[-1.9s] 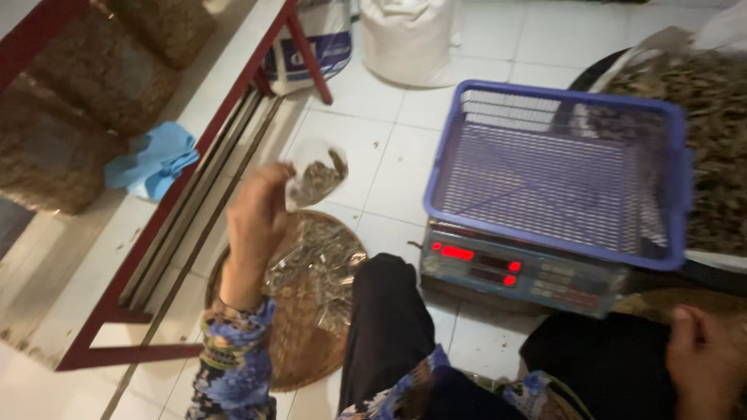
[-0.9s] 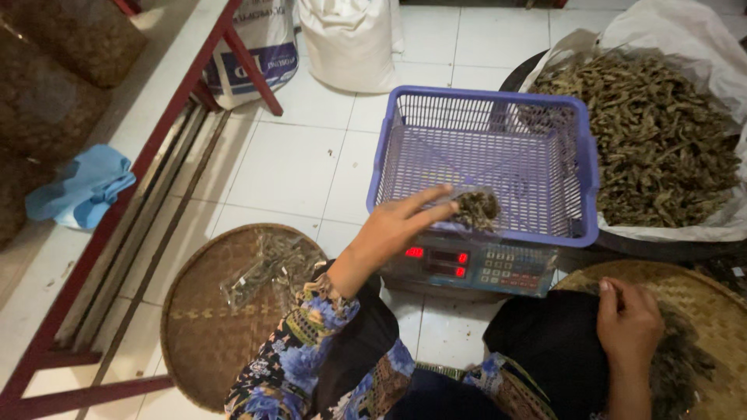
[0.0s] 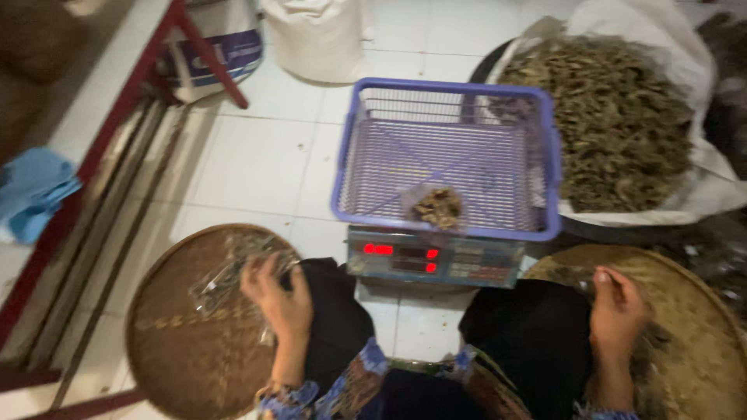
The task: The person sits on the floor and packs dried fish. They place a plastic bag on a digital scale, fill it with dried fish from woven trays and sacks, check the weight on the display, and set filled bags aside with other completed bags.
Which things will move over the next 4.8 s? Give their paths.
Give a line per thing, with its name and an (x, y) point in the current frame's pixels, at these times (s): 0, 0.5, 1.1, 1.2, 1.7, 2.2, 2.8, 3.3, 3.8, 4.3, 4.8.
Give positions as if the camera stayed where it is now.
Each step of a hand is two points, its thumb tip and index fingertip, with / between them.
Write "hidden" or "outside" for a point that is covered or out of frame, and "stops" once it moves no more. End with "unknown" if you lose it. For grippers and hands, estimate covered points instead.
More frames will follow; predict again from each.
small dried fish piece: hidden hidden hidden hidden (569, 203) (630, 175) (459, 210) (468, 200) (432, 203) hidden hidden
left hand: (295, 267)/(275, 256) (282, 271)/(256, 257) (276, 258)/(264, 252) (276, 256)/(263, 251) (287, 252)/(277, 251) (302, 247)/(291, 239) (303, 250)/(296, 245) (304, 252)/(295, 247) (299, 255)/(291, 249) stops
right hand: (602, 276)/(601, 274) (611, 222)/(614, 221) (542, 208)/(548, 201) (545, 218)/(546, 213) (562, 204)/(566, 201) (623, 175)/(629, 170) (461, 225)/(466, 208) (475, 211)/(481, 197) (437, 217)/(436, 186) (529, 212)/(532, 199) (515, 219)/(518, 199)

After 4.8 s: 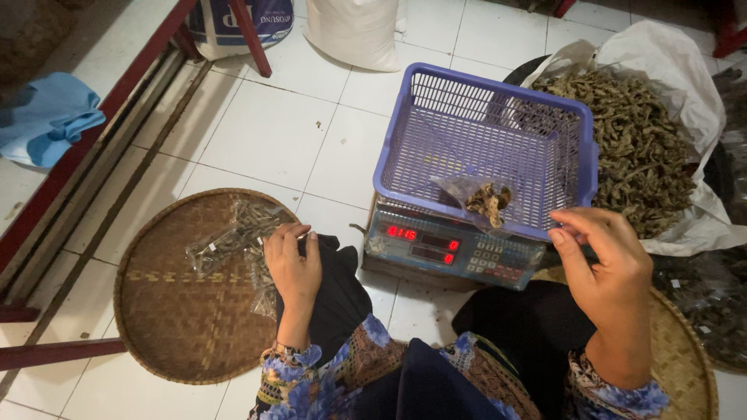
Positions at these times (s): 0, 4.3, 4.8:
left hand: (313, 235)/(307, 230) (251, 257)/(251, 246) (252, 253)/(252, 240)

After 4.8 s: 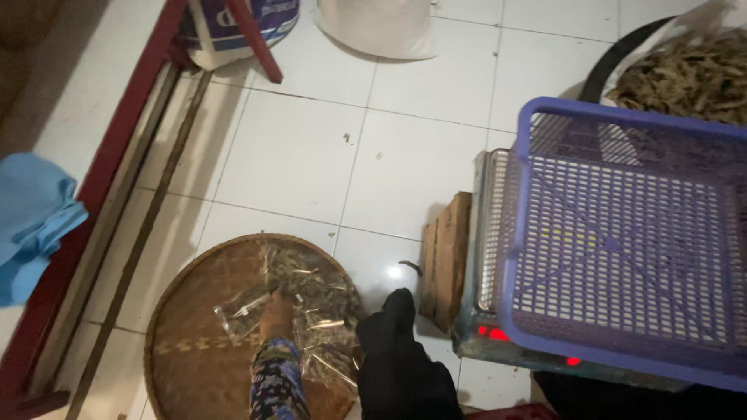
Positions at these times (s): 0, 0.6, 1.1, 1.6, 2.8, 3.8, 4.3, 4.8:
clear plastic bag of dried fish: (251, 308) (300, 300) (729, 366) (714, 275) (653, 305) stops
curved dried fish piece: hidden hidden hidden hidden hidden hidden (697, 352) outside
left hand: (296, 307)/(294, 290) (280, 312)/(276, 302) outside outside (403, 362)/(397, 357) (414, 359)/(410, 357) stops

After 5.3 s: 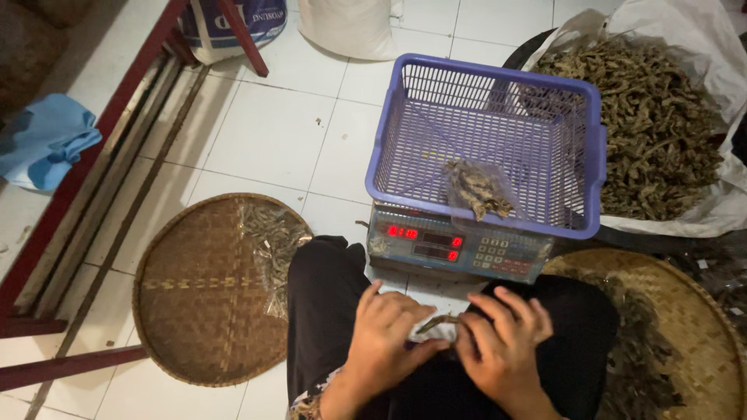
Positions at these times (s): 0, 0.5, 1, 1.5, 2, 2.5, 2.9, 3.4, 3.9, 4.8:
clear plastic bag of dried fish: (480, 190) (480, 190) (480, 190) (480, 190) (480, 190) (480, 190) (480, 190) (480, 190) (472, 191) outside
curved dried fish piece: (439, 322) (445, 321) (444, 309) (487, 240) (496, 214) hidden hidden hidden hidden hidden
left hand: (437, 345)/(427, 316) (431, 332)/(430, 321) (431, 312)/(426, 306) (387, 276)/(389, 273) (384, 272)/(386, 269) (383, 272)/(385, 268) (382, 272)/(385, 269) (381, 271)/(383, 268) (381, 271)/(383, 268) (289, 262)/(285, 256)
right hand: (461, 326)/(466, 318) (459, 332)/(464, 323) (461, 316)/(468, 309) (497, 248)/(506, 246) (491, 221)/(502, 244) (468, 224)/(470, 217) (567, 270)/(568, 266) (509, 257)/(521, 238) (493, 224)/(496, 224) outside

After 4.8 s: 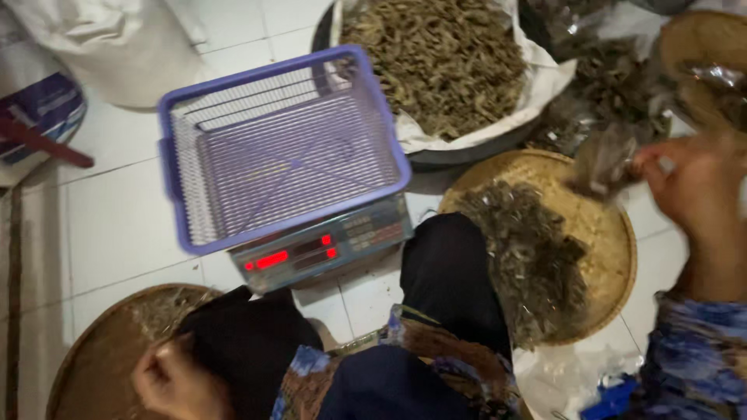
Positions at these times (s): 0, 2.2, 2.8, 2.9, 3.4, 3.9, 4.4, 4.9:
clear plastic bag of dried fish: (206, 377) (206, 377) (206, 377) (200, 375) (210, 387) (99, 376) (303, 173) (319, 177)
left hand: (168, 348)/(162, 344) (232, 339)/(218, 326) (252, 368)/(224, 360) (245, 364)/(227, 356) (210, 394)/(200, 388) (53, 392)/(44, 385) (277, 161)/(277, 149) (309, 177)/(304, 154)
right hand: (638, 164)/(643, 167) (392, 258)/(391, 248) unknown

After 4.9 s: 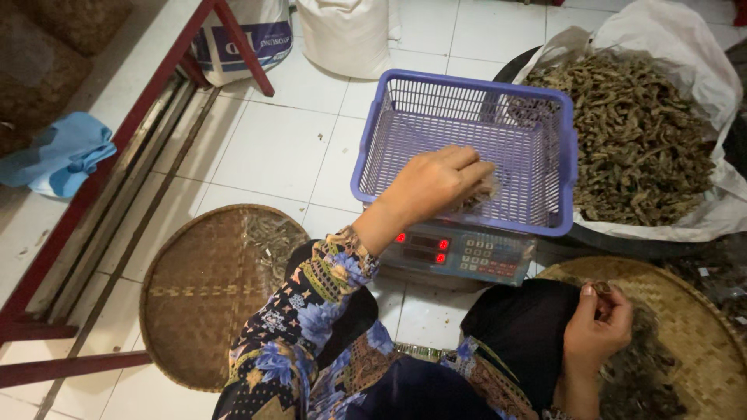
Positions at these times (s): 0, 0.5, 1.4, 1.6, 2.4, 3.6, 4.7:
long dried fish piece: hidden hidden hidden hidden hidden (593, 195) (502, 204)
left hand: (482, 187)/(490, 165) (307, 219)/(311, 199) (312, 260)/(311, 247) (309, 260)/(308, 247) (311, 252)/(308, 240) (318, 236)/(314, 229) (307, 248)/(309, 239)
right hand: (590, 288)/(601, 289) (592, 292)/(610, 292) (527, 207)/(537, 194) (594, 249)/(595, 243) (603, 205)/(613, 198) (584, 202)/(584, 191) (512, 236)/(521, 232)

